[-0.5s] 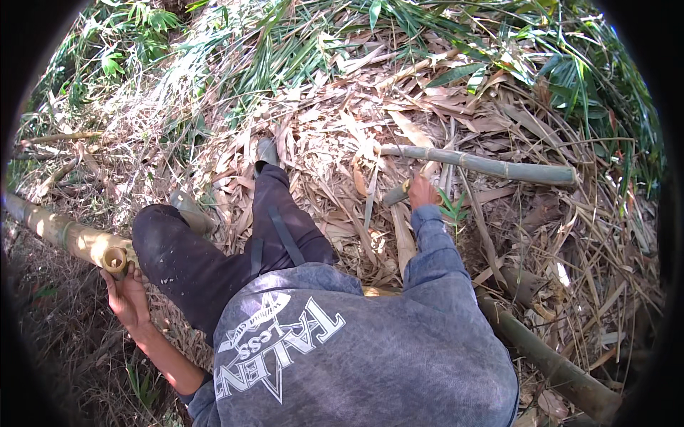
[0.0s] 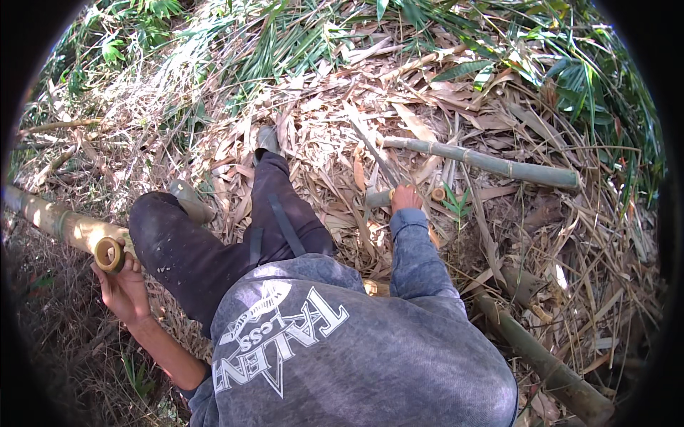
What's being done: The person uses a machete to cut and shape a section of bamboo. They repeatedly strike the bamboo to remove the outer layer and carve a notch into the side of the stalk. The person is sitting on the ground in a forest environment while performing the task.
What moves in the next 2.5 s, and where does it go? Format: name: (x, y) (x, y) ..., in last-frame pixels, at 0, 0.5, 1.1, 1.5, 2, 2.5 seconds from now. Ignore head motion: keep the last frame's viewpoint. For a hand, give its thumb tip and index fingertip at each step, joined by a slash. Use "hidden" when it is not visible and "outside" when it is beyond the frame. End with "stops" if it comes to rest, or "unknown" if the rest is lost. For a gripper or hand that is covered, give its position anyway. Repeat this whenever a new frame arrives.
short hollow bamboo ring: (109, 254) (124, 245) (112, 227) (108, 250) (106, 269) (105, 259)
machete: (377, 156) (411, 189) (304, 118) (173, 131) (74, 264) (119, 155)
left hand: (96, 268)/(107, 242) (105, 266)/(111, 234) (106, 242)/(111, 208) (96, 263)/(102, 238) (89, 280)/(94, 252) (93, 268)/(103, 253)
right hand: (400, 194)/(401, 193) (409, 226)/(413, 221) (324, 172)/(321, 173) (236, 180)/(238, 177) (142, 255)/(153, 228) (185, 200)/(208, 215)

